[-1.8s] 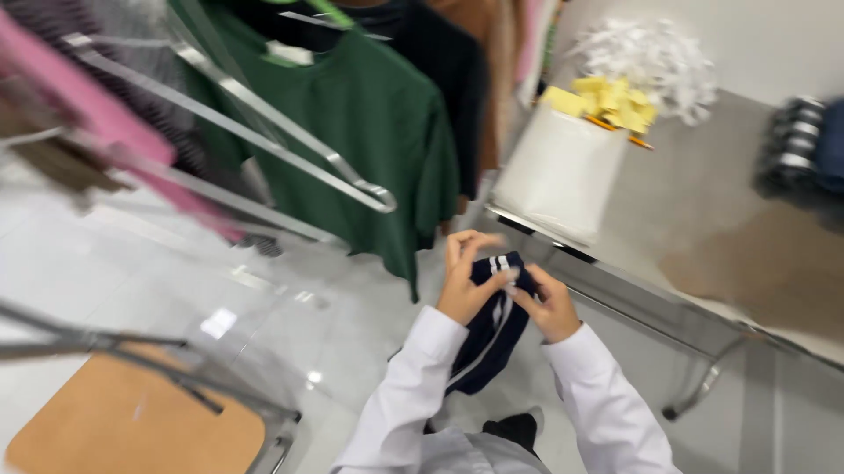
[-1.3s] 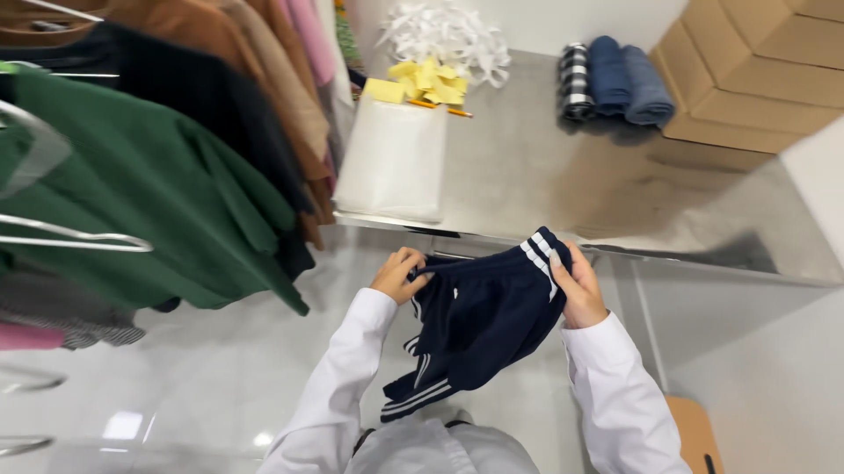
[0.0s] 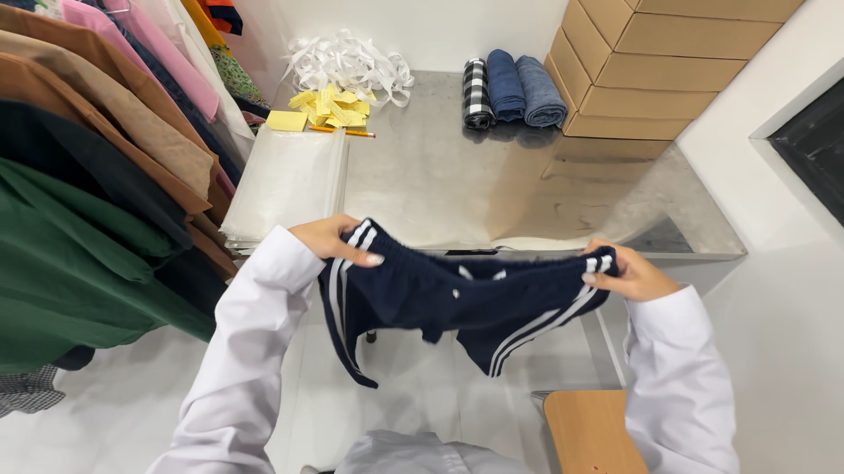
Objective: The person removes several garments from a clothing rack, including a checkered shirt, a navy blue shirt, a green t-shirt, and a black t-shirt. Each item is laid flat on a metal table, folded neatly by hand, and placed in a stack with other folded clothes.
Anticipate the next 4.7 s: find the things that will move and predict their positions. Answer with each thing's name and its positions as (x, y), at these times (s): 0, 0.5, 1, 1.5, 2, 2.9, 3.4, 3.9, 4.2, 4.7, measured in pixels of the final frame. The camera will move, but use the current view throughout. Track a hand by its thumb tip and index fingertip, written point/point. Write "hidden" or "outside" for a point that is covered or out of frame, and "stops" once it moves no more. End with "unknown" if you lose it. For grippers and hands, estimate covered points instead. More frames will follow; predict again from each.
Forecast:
navy track pants with white stripes: (462, 300) (440, 282) (452, 302) (460, 301) (455, 318) (467, 310) (435, 296) (454, 285) (476, 283) (473, 258)
left hand: (389, 266)/(380, 258) (470, 251)/(434, 233) (390, 243)/(372, 240) (380, 238)/(370, 228) (395, 273)/(381, 258) (457, 256)/(449, 244) (427, 229)/(427, 218) (458, 249)/(436, 207) (466, 229)/(464, 215) (442, 212)/(440, 207)
right hand: (581, 280)/(582, 267) (477, 236)/(478, 229) (538, 241)/(534, 241) (546, 243)/(544, 246) (511, 265)/(530, 253) (494, 261)/(497, 245) (434, 319)/(497, 254) (492, 247)/(517, 225) (509, 246)/(536, 214) (529, 212)/(531, 200)

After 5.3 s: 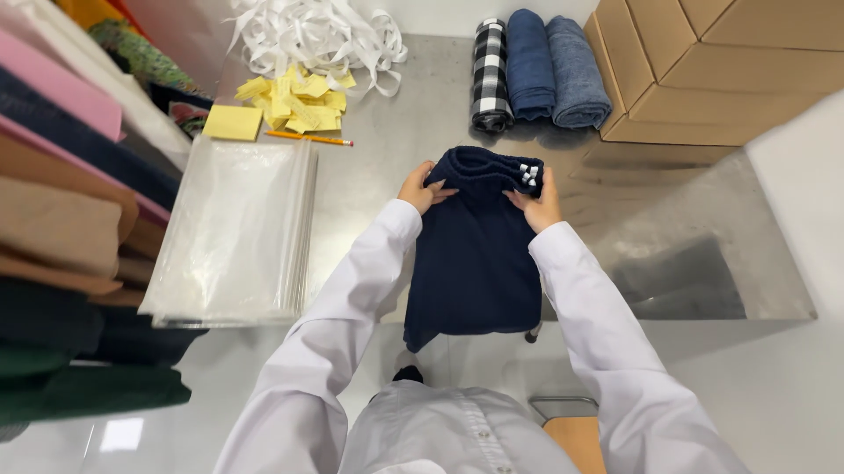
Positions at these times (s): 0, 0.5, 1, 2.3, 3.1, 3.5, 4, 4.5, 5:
navy track pants with white stripes: (475, 248) (470, 241) (458, 258) (471, 256) (470, 254) stops
left hand: (444, 178)/(445, 174) (435, 164)/(446, 155) (433, 207)/(431, 188) (441, 199)/(450, 170) (453, 205)/(449, 179) (446, 170)/(453, 161) (455, 170)/(455, 173) (456, 200)/(446, 189) (445, 183)/(452, 159)
right hand: (516, 184)/(526, 173) (522, 166)/(521, 154) (503, 196)/(492, 196) (496, 195)/(489, 172) (498, 195)/(501, 184) (490, 207)/(487, 171) (499, 181)/(497, 165) (492, 199)/(497, 185) (485, 206)/(482, 166)

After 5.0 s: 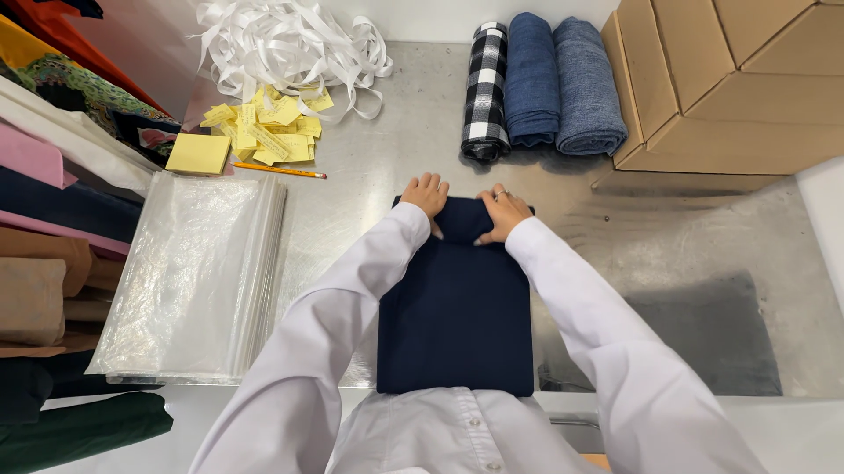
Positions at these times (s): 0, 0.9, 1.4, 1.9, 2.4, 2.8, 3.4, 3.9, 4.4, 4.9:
navy track pants with white stripes: (456, 292) (461, 295) (456, 290) (465, 282) (464, 290) (461, 286) (463, 284) (462, 294) (464, 276) (469, 280)
left hand: (435, 217)/(441, 192) (443, 240)/(429, 204) (431, 246)/(439, 199) (442, 224)/(447, 202) (447, 241)/(449, 201) (423, 237)/(445, 198) (446, 255)/(448, 226) (446, 252)/(450, 202) (438, 227)/(446, 185) (468, 252)/(460, 217)
right hand: (478, 244)/(477, 198) (478, 252)/(476, 212) (474, 250)/(477, 207) (482, 236)/(478, 206) (486, 233)/(487, 205) (479, 254)/(474, 205) (475, 259)/(473, 227) (480, 255)/(475, 212) (486, 231)/(483, 185) (481, 250)/(480, 225)

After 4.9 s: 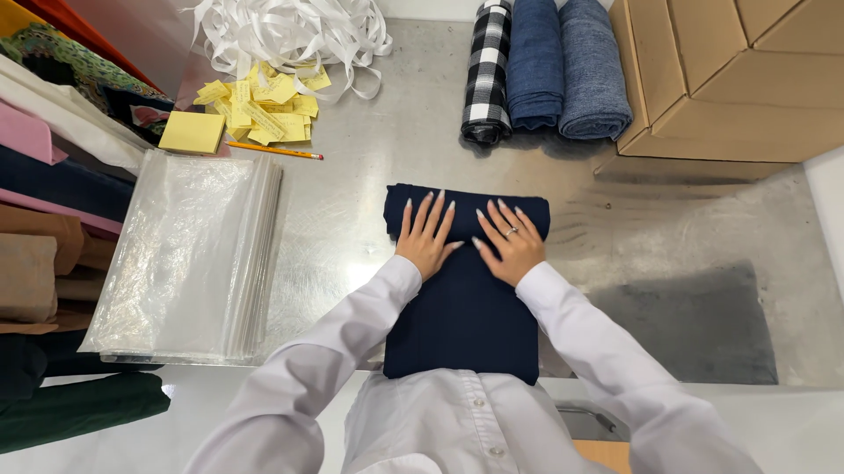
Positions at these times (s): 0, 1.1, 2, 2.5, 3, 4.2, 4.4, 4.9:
navy track pants with white stripes: (464, 270) (468, 241) (475, 265) (477, 219) (473, 235) (508, 115) (555, 42) (569, 36)
left hand: (463, 241)/(456, 205) (442, 203)/(451, 183) (450, 253)/(448, 203) (447, 211)/(457, 183) (461, 263)/(457, 232) (502, 109)/(488, 107) (523, 78)/(506, 76) (484, 131)/(486, 136)
right hand: (477, 240)/(476, 214) (489, 215)/(486, 185) (481, 252)/(479, 204) (494, 232)/(490, 180) (478, 243)/(483, 209) (504, 133)/(530, 116) (544, 51)/(569, 46) (560, 45)/(598, 45)

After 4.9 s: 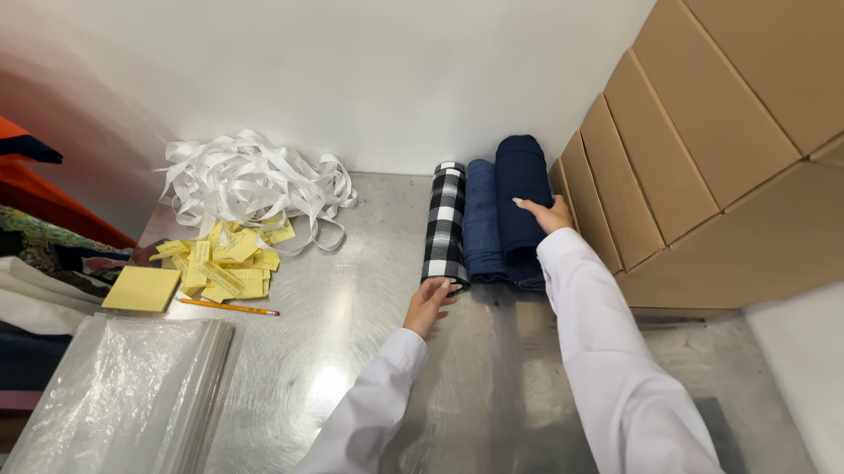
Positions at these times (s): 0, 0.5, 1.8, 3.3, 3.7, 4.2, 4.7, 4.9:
left hand: (449, 281)/(451, 281) (413, 292)/(421, 288) outside outside outside outside outside outside
right hand: (515, 202)/(549, 198) (536, 225)/(565, 206) outside outside outside outside outside outside

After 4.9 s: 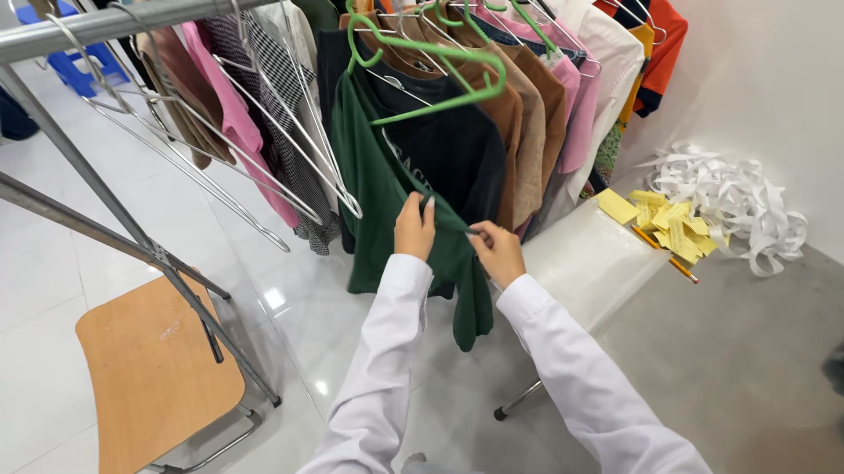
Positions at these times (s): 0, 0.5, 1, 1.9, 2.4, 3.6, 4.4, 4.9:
dark green t-shirt: (402, 217) (384, 198) (386, 206) (431, 308) (461, 327) outside outside outside
left hand: (431, 201)/(426, 202) (410, 172)/(404, 174) (404, 185)/(404, 191) (425, 233)/(421, 248) (470, 248)/(460, 221) (773, 441)/(776, 435) outside (681, 453)/(706, 419)
right hand: (471, 238)/(468, 229) (444, 199)/(445, 194) (453, 204)/(452, 202) (472, 258)/(471, 253) (477, 275)/(482, 251) (740, 452)/(757, 422) outside outside

